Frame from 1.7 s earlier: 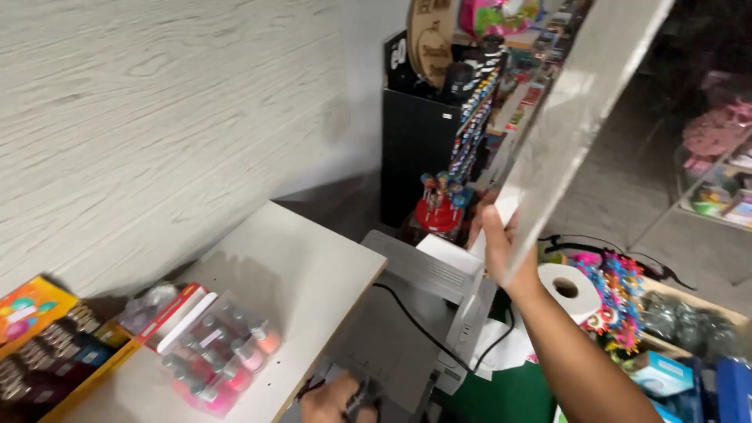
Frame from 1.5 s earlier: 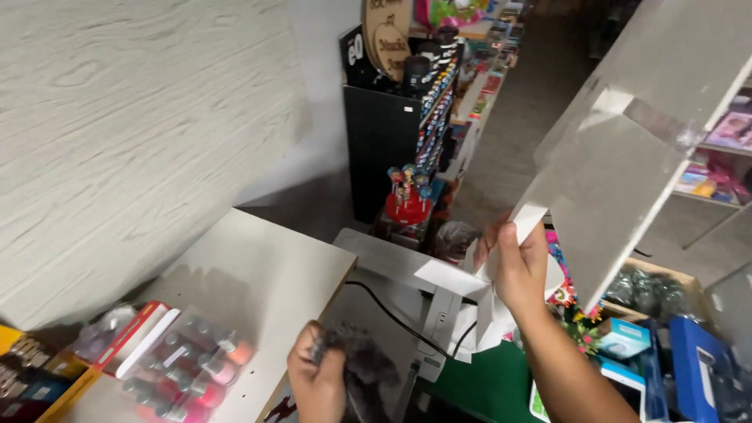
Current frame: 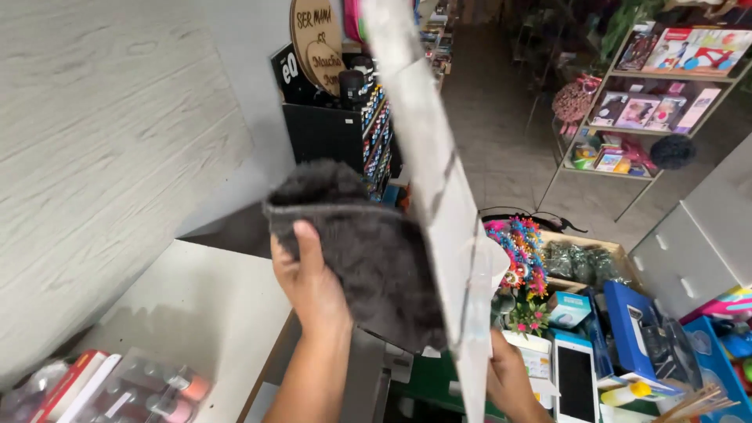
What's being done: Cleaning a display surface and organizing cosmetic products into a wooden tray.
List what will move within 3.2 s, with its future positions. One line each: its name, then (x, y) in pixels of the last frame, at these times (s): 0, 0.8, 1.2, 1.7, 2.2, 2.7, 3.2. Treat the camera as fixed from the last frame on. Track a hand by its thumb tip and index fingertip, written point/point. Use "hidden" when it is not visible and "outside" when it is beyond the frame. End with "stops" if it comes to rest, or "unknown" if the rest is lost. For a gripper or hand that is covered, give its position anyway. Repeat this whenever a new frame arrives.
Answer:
white Christmas tree decoration: (437, 182) (446, 201) (470, 221) (438, 205) (468, 223) outside hidden
grey fluffy cloth: (358, 258) (378, 263) (413, 208) (458, 245) (400, 182) (580, 341) (605, 363)
left hand: (305, 227)/(302, 207) (377, 277)/(361, 254) (425, 221)/(462, 192) (515, 266)/(550, 250) (453, 207)/(493, 182) (545, 341)/(593, 340) (556, 353)/(615, 374)
right hand: (476, 350)/(469, 341) (513, 299)/(527, 294) (524, 318)/(544, 308) (520, 325)/(540, 321) (532, 326)/(554, 322) outside outside

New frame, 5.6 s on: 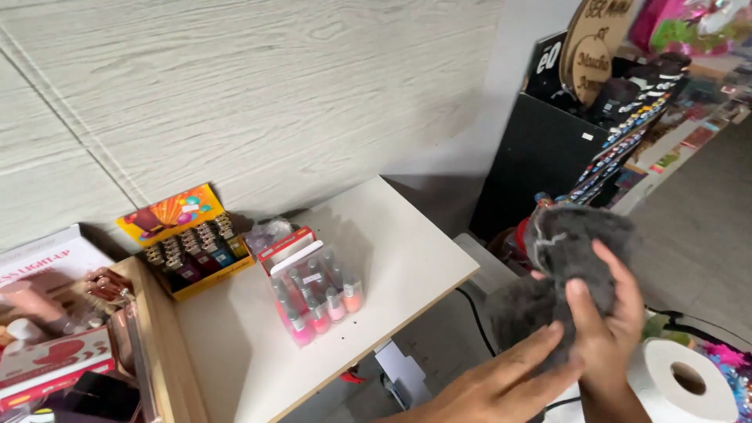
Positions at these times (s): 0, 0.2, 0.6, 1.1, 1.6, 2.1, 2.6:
grey fluffy cloth: (562, 282) (500, 256) (406, 254) (382, 263) (372, 265) (377, 270) (407, 283)
clear box of nail polishes: (315, 296) (315, 296) (315, 296) (303, 288) (306, 282) (301, 287) (270, 303)
red and white hairpin box: (289, 250) (289, 250) (289, 250) (289, 250) (276, 242) (275, 251) (242, 271)
left hand: outside/(572, 368) (462, 394)/(465, 344) (316, 355)/(305, 339) (316, 329)/(243, 284) (323, 318)/(247, 267) (315, 321)/(259, 276) (288, 333)/(220, 294)
right hand: (571, 286)/(590, 250) (497, 188)/(503, 156) (374, 187)/(395, 163) (352, 205)/(356, 182) (285, 238)/(288, 215) (318, 244)/(296, 223) (358, 267)/(329, 251)

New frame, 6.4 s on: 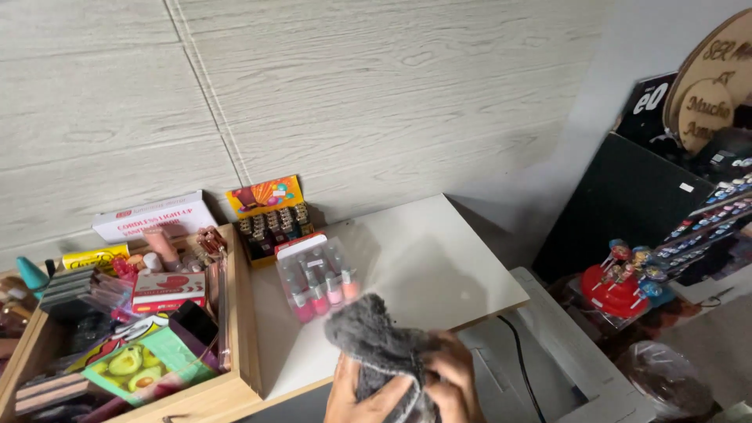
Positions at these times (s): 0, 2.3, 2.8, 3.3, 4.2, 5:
grey fluffy cloth: (382, 352) hidden hidden (369, 371) (390, 278) (390, 283)
right hand: (409, 392)/(414, 375) (501, 308)/(506, 256) (500, 314)/(493, 255) (409, 415)/(395, 368) (368, 218)/(391, 210) (354, 247)/(330, 239)

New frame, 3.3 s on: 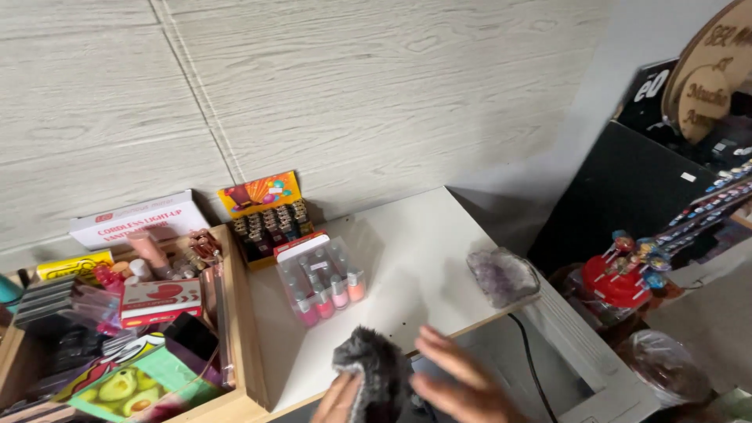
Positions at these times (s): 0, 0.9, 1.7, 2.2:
grey fluffy cloth: (376, 376) (390, 276) (391, 282) (415, 309)
left hand: (367, 414)/(367, 373) (346, 402)/(337, 361) (363, 398)/(366, 379) (378, 381)/(350, 327)
right hand: outside/(410, 379) (366, 214)/(389, 206) (354, 245)/(328, 238) (378, 263)/(350, 255)

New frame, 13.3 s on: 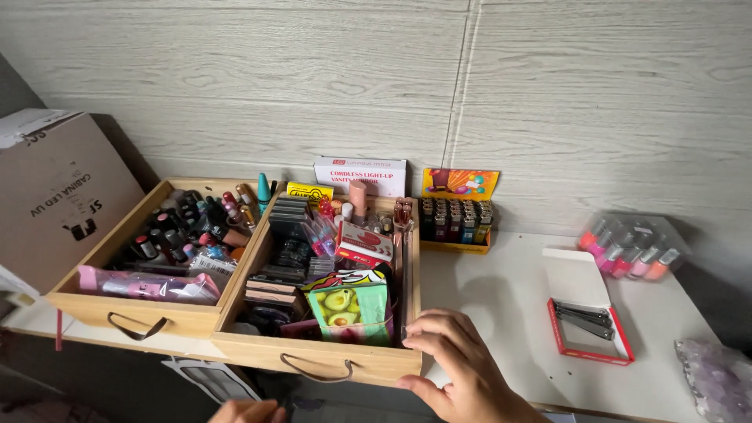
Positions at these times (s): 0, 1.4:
green avocado print packets: (350, 308) (155, 226)
left hand: (282, 406)/outside (102, 219)/(86, 225)
right hand: (395, 381)/(409, 343) (395, 358)/(398, 345)

